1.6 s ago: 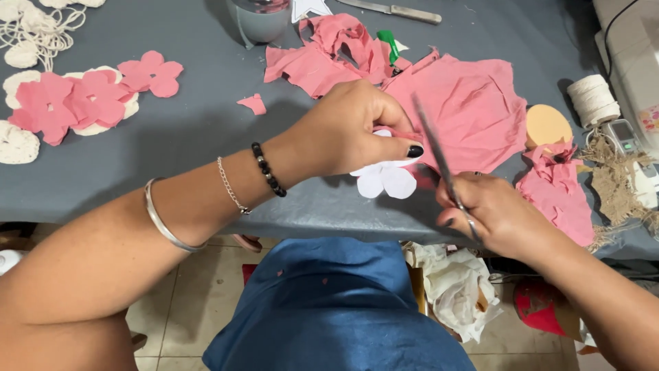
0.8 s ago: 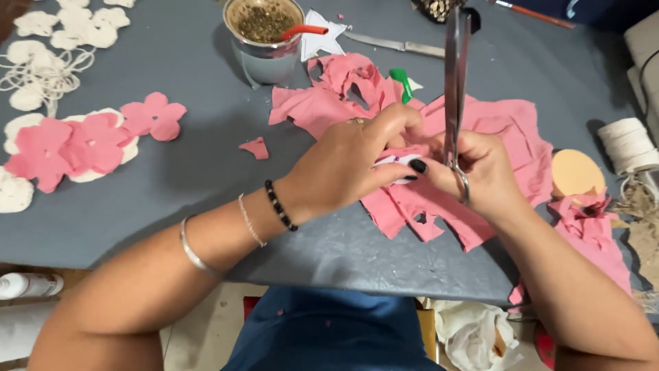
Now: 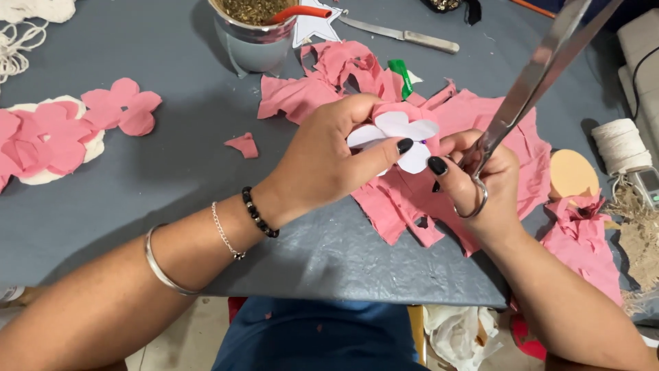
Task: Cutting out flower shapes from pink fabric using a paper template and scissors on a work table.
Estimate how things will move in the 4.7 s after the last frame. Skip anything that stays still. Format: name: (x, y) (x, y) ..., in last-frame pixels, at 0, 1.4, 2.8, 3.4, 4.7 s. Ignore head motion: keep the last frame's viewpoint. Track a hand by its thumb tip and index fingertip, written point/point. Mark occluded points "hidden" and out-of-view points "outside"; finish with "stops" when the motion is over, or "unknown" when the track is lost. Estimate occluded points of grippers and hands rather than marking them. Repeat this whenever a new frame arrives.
metal scissors: (510, 111) (413, 160) (415, 158) stops
white paper flower template on pink fabric cutout: (396, 139) (373, 108) (370, 103) (373, 103) (376, 102)
left hand: (402, 149)/(402, 132) (396, 127)/(374, 87) (391, 123)/(378, 96) (391, 127)/(373, 109) (392, 126)/(388, 84)
right hand: (437, 157)/(439, 152) (395, 220)/(394, 205) (394, 216)/(403, 212) (395, 206)/(406, 205) (397, 203)/(409, 203)

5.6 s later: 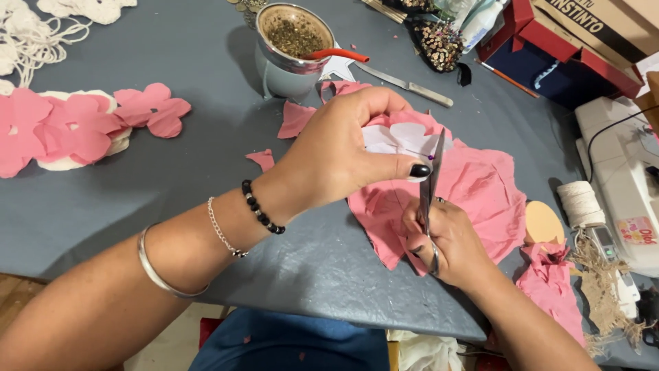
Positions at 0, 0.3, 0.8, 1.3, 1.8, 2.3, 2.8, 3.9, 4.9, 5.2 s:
metal scissors: (428, 193) (430, 193) (425, 198) (423, 197) (426, 203) (428, 199) (428, 204) (437, 203) stops
white paper flower template on pink fabric cutout: (404, 142) (406, 139) (404, 145) (403, 145) (410, 160) (407, 153) (408, 160) (410, 167) (412, 175) (414, 177)
left hand: (416, 167)/(408, 130) (422, 160)/(415, 141) (414, 155)/(385, 155) (414, 162)/(356, 145) (423, 177)/(397, 173) (418, 168)/(370, 160) (424, 176)/(412, 172) (425, 167)/(412, 170) (432, 172)/(418, 173) (431, 167)/(378, 170)
right hand: (420, 234)/(421, 237) (417, 234)/(419, 239) (420, 244)/(422, 244) (416, 239)/(421, 246) (429, 252)/(420, 247) (417, 237)/(425, 246) (424, 243)/(422, 244) (434, 251)/(430, 244) (442, 258)/(429, 247) (439, 254)/(429, 251)

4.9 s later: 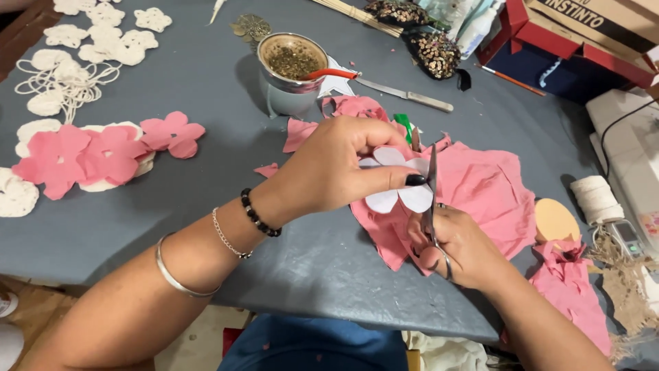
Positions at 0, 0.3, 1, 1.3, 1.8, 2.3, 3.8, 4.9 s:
metal scissors: (429, 206) (428, 203) (425, 192) (423, 191) (422, 195) (425, 192) (427, 197) (486, 149)
white paper flower template on pink fabric cutout: (397, 179) (399, 180) (405, 182) (402, 181) (396, 183) (397, 186) (389, 190) (394, 202)
left hand: (415, 175)/(403, 177) (414, 171)/(365, 176) (408, 168)/(406, 164) (407, 167)/(403, 165) (405, 161)/(407, 156) (409, 167)/(410, 163) (408, 175)/(403, 180) (416, 205)/(417, 180)
right hand: (434, 256)/(428, 249) (431, 252)/(427, 252) (420, 245)/(416, 247) (415, 241)/(413, 245) (408, 241)/(409, 244) (413, 241)/(414, 241) (419, 241)/(422, 241) (443, 187)/(431, 189)

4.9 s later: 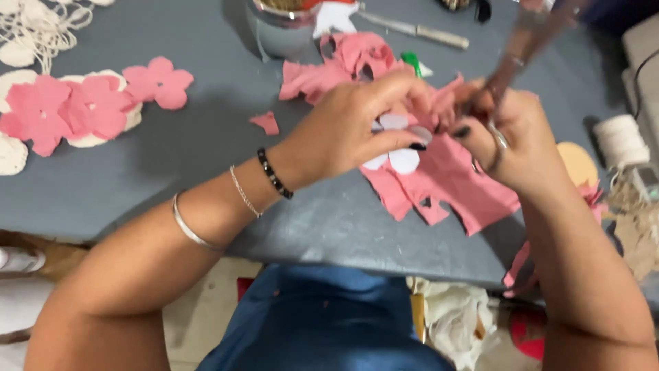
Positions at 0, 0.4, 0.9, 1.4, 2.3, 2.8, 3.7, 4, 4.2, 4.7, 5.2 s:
metal scissors: (505, 77) (474, 107) (474, 116) (522, 112) (515, 108) (503, 114) (419, 132) (417, 128) (418, 123) stops
white paper flower template on pink fabric cutout: (397, 142) (390, 156) (400, 154) (407, 116) (417, 113) (425, 102) (405, 55) (402, 51) (400, 47) (397, 48) (405, 54)
left hand: (421, 144)/(424, 116) (400, 158)/(420, 116) (417, 164)/(419, 115) (416, 128)/(408, 113) (414, 121)/(424, 84) (409, 127)/(394, 120) (402, 82)/(395, 52) (400, 80)/(390, 45) (397, 78)/(384, 55) (390, 78)/(386, 50) (401, 83)/(390, 53)
right hand: (453, 125)/(440, 128) (413, 157)/(422, 153) (423, 155)/(428, 147) (426, 138)/(440, 124) (433, 134)/(440, 126) (439, 124)/(444, 127) (405, 168)/(400, 171) (403, 166)/(405, 173) (401, 162)/(408, 170) (406, 165)/(419, 166) (413, 170)/(416, 172)

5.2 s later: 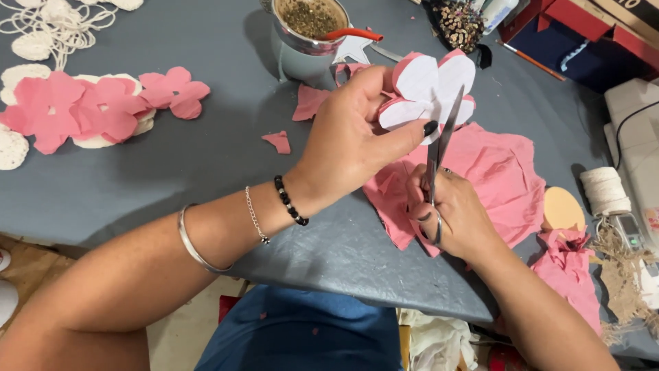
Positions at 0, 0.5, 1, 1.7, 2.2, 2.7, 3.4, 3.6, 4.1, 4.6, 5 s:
metal scissors: (435, 163) (433, 158) (431, 158) (438, 157) (450, 165) (444, 165) (426, 158) stops
white paper flower template on pink fabric cutout: (429, 97) (421, 88) (434, 88) (437, 115) (426, 137) (430, 148) (428, 148) (425, 146) stops
left hand: (423, 123)/(416, 95) (415, 116)/(409, 93) (413, 117)/(409, 103) (430, 123)/(431, 88) (432, 128)/(433, 121) (436, 128)/(437, 124) (427, 119)/(424, 120) (423, 123)/(422, 123) (428, 121)/(427, 124) stops
right hand: (425, 206)/(423, 207) (418, 199)/(428, 201) (416, 200)/(433, 200) (426, 207)/(436, 198) (449, 214)/(436, 211) (443, 214)/(429, 210) (415, 210)/(403, 211) (414, 206)/(405, 210) (410, 212)/(410, 207) (405, 205)/(407, 215) (405, 204)/(412, 216)

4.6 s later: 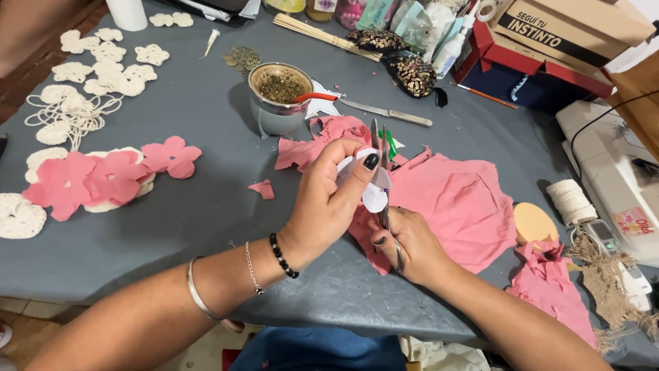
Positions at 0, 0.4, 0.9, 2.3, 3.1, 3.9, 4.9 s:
metal scissors: (384, 194) (386, 191) (394, 193) (392, 209) stops
white paper flower template on pink fabric cutout: (366, 179) (365, 178) (368, 178) (348, 255) (300, 242) stops
mate cup with red straw: (280, 99) (280, 99) (280, 99) (280, 99) (280, 99) (423, 342) outside
left hand: (367, 155)/(370, 160) (370, 157)/(374, 160) (372, 159)/(375, 164) (340, 240)/(347, 232) (312, 133)/(280, 79) outside/(448, 286) outside
right hand: (374, 232)/(381, 241) (375, 231)/(386, 242) (387, 233)/(392, 237) (370, 266)/(374, 251) (369, 274)/(367, 264) (376, 234)/(379, 226) (376, 233)/(379, 226)

